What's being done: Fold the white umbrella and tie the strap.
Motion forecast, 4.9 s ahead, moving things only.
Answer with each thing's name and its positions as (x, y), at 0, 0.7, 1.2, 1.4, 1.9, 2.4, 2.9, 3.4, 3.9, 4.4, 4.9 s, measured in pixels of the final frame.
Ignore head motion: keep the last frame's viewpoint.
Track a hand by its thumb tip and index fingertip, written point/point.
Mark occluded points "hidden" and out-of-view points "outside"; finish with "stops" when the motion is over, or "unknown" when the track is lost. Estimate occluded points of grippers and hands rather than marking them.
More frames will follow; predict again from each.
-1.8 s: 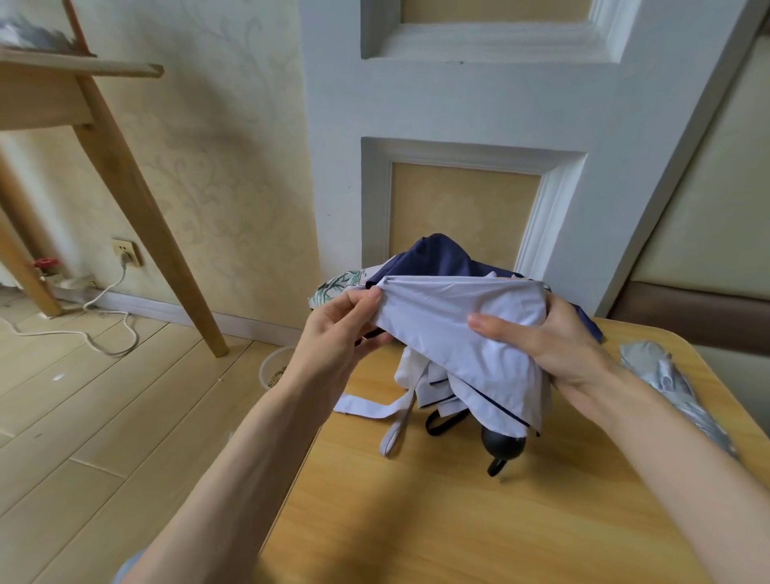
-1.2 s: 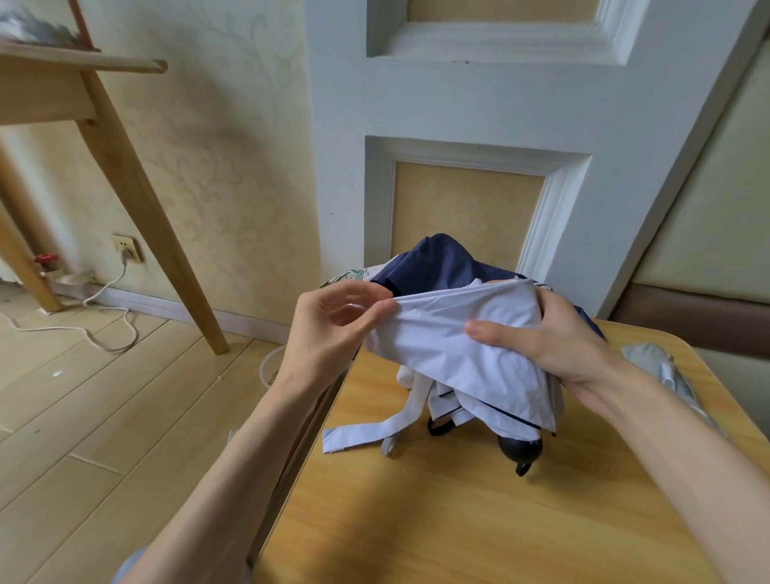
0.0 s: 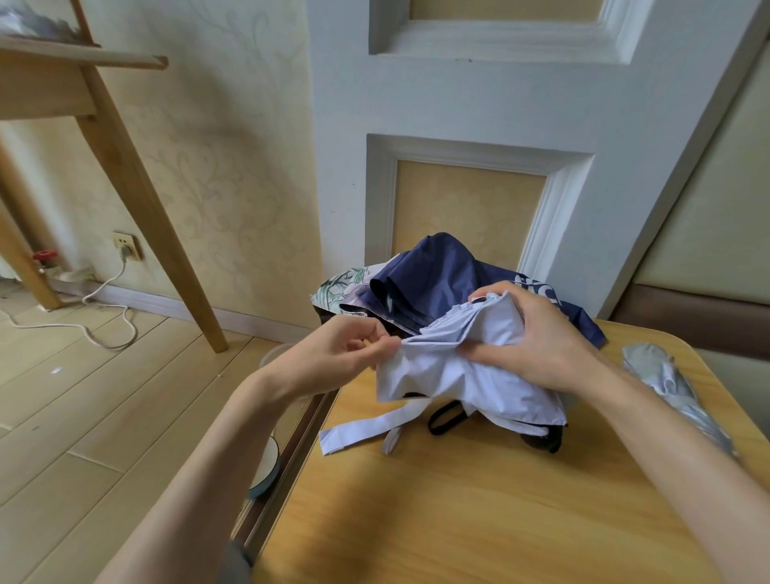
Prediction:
white folding umbrella: (481, 367) (482, 367) (480, 364) (479, 356) (467, 349) (449, 334) (445, 323) (470, 325) (487, 333) (468, 336) (471, 329)
left hand: (398, 341)/(381, 366) (398, 349)/(388, 356) (404, 315)/(383, 329) (390, 320)/(376, 308) (389, 296)/(385, 283) (490, 357)/(416, 282) (479, 348)/(421, 289) (494, 376)/(429, 258) (484, 363)/(445, 313) (441, 321)/(413, 344) (456, 326)/(447, 302)
right hand: (459, 352)/(470, 303) (463, 354)/(474, 305) (460, 343)/(476, 297) (467, 332)/(483, 290) (454, 314)/(472, 288) (429, 275)/(456, 271) (441, 271)/(462, 286) (465, 279)/(484, 287) (471, 279)/(478, 288) (443, 290)/(448, 255) (436, 281)/(445, 259)

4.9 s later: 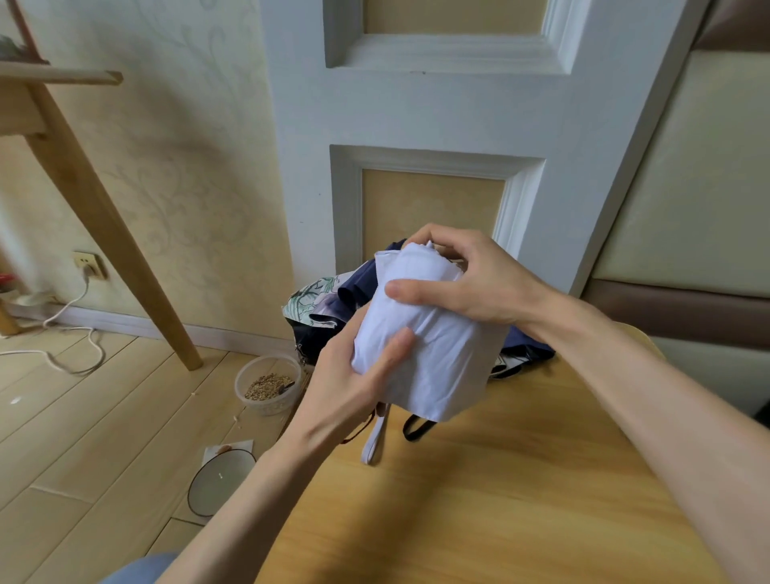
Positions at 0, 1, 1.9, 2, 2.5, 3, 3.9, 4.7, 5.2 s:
white folding umbrella: (428, 332) (346, 291) (386, 294) (385, 295) (423, 320) (415, 328) (367, 298) (420, 299) (382, 312)
left hand: (413, 331)/(407, 307) (322, 282)/(307, 333) (432, 359)/(390, 314) (429, 353)/(395, 315) (430, 360)/(412, 356) (426, 353)/(382, 293) (361, 305)/(353, 336) (394, 342)/(377, 277) (416, 299)/(388, 292)
right hand: (392, 288)/(401, 266) (487, 295)/(488, 294) (390, 222)/(390, 220) (371, 217)/(376, 206) (375, 247)/(395, 251) (402, 273)/(409, 262) (433, 284)/(445, 285) (408, 310)/(443, 273) (365, 356)/(403, 299)

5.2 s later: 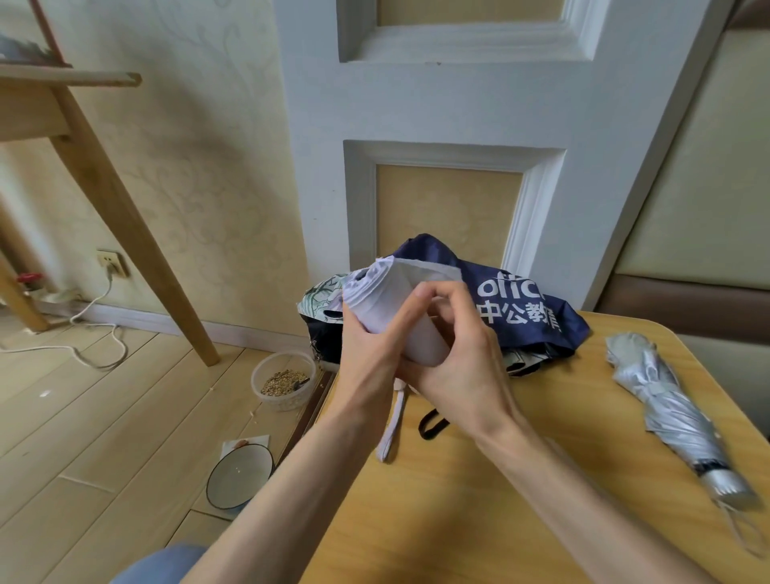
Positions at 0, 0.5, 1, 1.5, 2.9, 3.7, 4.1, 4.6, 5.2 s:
white folding umbrella: (397, 307) (409, 302) (390, 309) (386, 313) (375, 319) (380, 320) (375, 322) (357, 314) (367, 319)
left hand: (432, 294)/(403, 288) (422, 309)/(402, 294) (382, 301)/(377, 302) (385, 303)/(399, 312) (387, 317)/(378, 305) (389, 315)/(382, 305) (384, 312)/(375, 303) (365, 312)/(355, 300) (380, 313)/(373, 307)
right hand: (380, 352)/(418, 294) (399, 361)/(399, 321) (388, 379)/(390, 327) (386, 388)/(391, 318) (478, 285)/(456, 302) (474, 290)/(455, 273) (455, 294)/(450, 276) (460, 322)/(480, 247) (498, 290)/(485, 255)

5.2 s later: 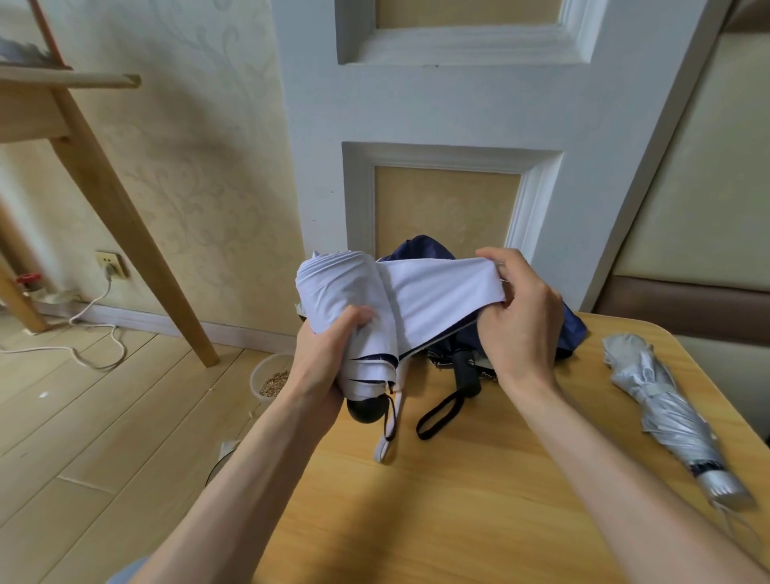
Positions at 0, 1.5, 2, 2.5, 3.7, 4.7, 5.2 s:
white folding umbrella: (365, 320) (355, 323) (349, 322) (359, 310) (364, 314) (358, 320) (354, 326)
left hand: (378, 314)/(370, 309) (366, 323)/(350, 312) (359, 316)/(342, 307) (360, 294)/(352, 285) (375, 297)/(372, 284) (370, 292)/(374, 290) (369, 298)/(379, 298)
right hand: (496, 291)/(482, 256) (455, 282)/(451, 282) (502, 271)/(494, 281) (381, 373)/(384, 367) (413, 344)/(388, 372) (397, 345)/(392, 386) (394, 357)/(376, 370)

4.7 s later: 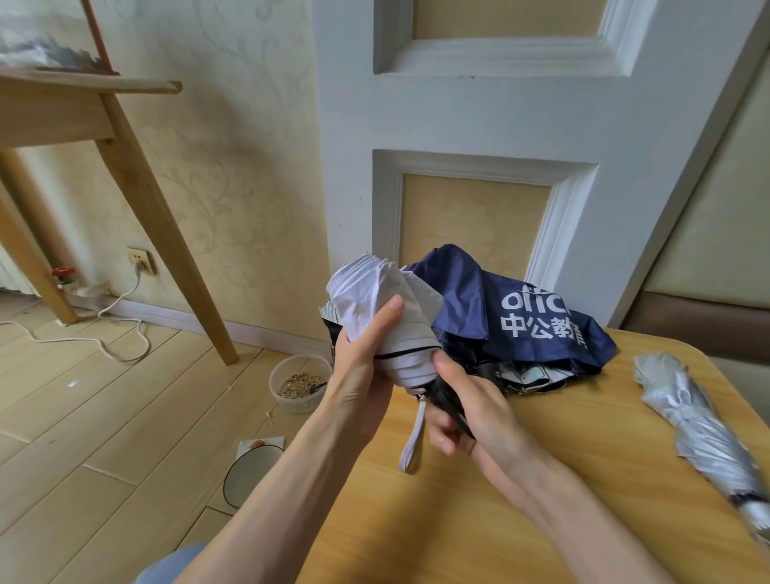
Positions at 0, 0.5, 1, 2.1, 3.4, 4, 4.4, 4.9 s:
white folding umbrella: (391, 328) (387, 333) (392, 337) (399, 347) (500, 459) (533, 452) (516, 447) (547, 467)
left hand: (406, 300)/(406, 298) (404, 306)/(409, 306) (417, 309)/(416, 314) (425, 330)/(413, 317) (564, 499)/(508, 427) (549, 432)/(566, 469) (562, 436)/(548, 463) (592, 462)/(602, 527)
right hand: (430, 355)/(423, 396) (428, 366)/(406, 379) (429, 363)/(398, 377) (456, 296)/(454, 327) (544, 451)/(539, 456) (573, 419)/(564, 423) (560, 425)/(550, 438) (553, 470)/(567, 503)

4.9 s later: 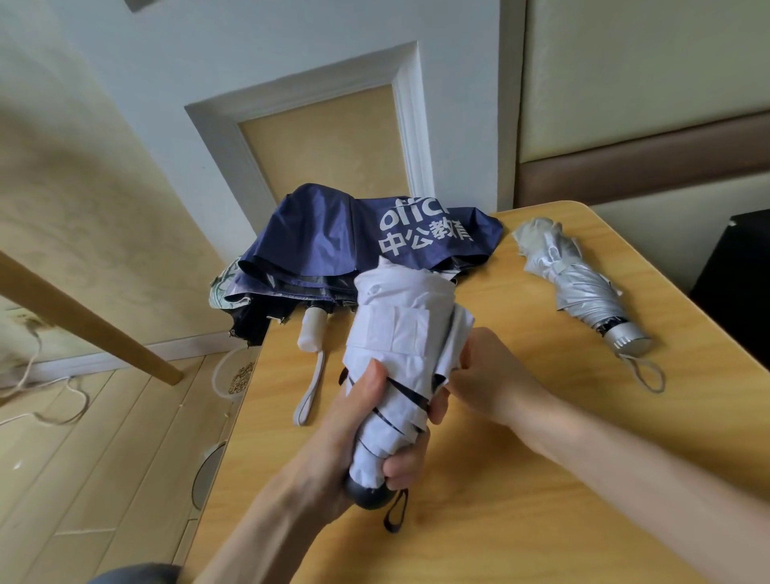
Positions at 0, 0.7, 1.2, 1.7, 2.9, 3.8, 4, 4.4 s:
white folding umbrella: (395, 373) (352, 349) (373, 343) (373, 346) (384, 353) (403, 368) (407, 384) (392, 380)
left hand: (386, 359)/(443, 410) (362, 333)/(371, 354) (395, 358)/(378, 337) (393, 360)/(374, 356) (406, 366)/(374, 342) (393, 351)/(402, 321) (380, 335)/(389, 319) (367, 341)/(370, 327)
right hand: (432, 369)/(429, 397) (457, 325)/(451, 338) (403, 335)/(415, 358) (395, 348)/(424, 370) (375, 337)/(426, 356) (388, 339)/(392, 329) (379, 363)/(385, 361) (367, 363)/(375, 334)

